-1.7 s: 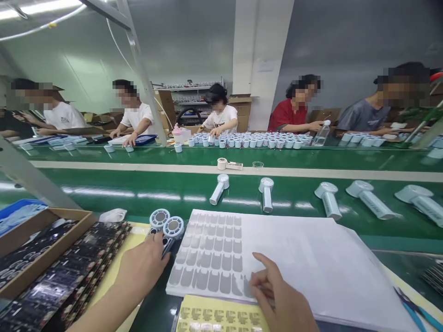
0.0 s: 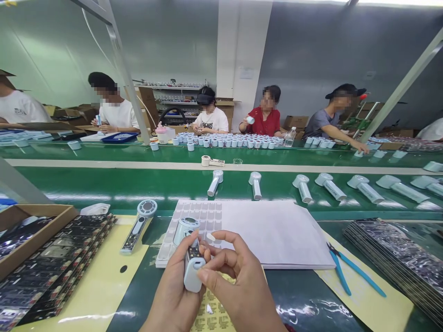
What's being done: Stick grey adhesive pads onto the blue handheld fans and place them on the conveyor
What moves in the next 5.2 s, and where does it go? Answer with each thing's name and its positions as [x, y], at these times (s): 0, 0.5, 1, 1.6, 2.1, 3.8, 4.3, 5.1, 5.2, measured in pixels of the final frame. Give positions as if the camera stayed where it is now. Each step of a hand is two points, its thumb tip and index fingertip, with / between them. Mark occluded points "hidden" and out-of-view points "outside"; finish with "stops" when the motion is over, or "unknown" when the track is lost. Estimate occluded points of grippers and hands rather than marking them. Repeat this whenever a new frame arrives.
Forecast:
light blue handheld fan: [190, 252] [191, 252] [200, 262] [210, 266] [204, 255] [225, 182] stops
light blue handheld fan: [138, 226] [138, 226] [138, 226] [138, 226] [138, 226] hidden [163, 225] [188, 245] [187, 245]
grey adhesive pad: [195, 276] [195, 274] [196, 298] hidden hidden hidden hidden hidden hidden
left hand: [200, 236]/[199, 239] [199, 236]/[199, 239] [205, 251]/[207, 244] [231, 284]/[214, 263] [199, 242]/[202, 235] unknown
right hand: [202, 274]/[210, 241] [202, 273]/[210, 240] [222, 261]/[242, 222] [250, 306]/[252, 317] [213, 282]/[215, 288] [224, 209]/[220, 197] [215, 201]/[217, 194] [201, 265]/[208, 229] [200, 266]/[207, 229]

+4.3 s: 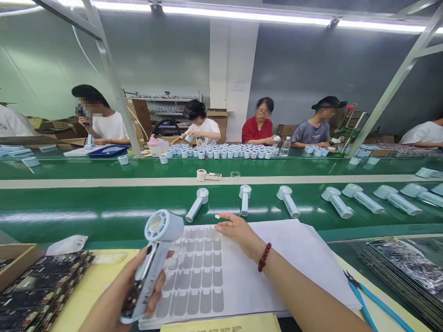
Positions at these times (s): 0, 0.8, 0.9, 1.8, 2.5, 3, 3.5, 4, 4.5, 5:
light blue handheld fan: [152, 263] [185, 303] [184, 306] outside outside [197, 316] [200, 300] [181, 199] stops
left hand: [159, 253]/[165, 266] [194, 272]/[191, 278] [194, 273]/[191, 280] [214, 324]/[209, 310] outside/[209, 324] [190, 288]/[196, 274] [220, 324]/[210, 271] [186, 199]/[186, 200] [188, 231]/[189, 221] [174, 298]/[173, 264]
right hand: [214, 227]/[216, 218] outside/[208, 278] outside/[206, 280] [246, 321]/[242, 287] outside outside [217, 308]/[223, 321] [246, 275]/[244, 274] [248, 233]/[240, 222] [241, 227]/[235, 220]

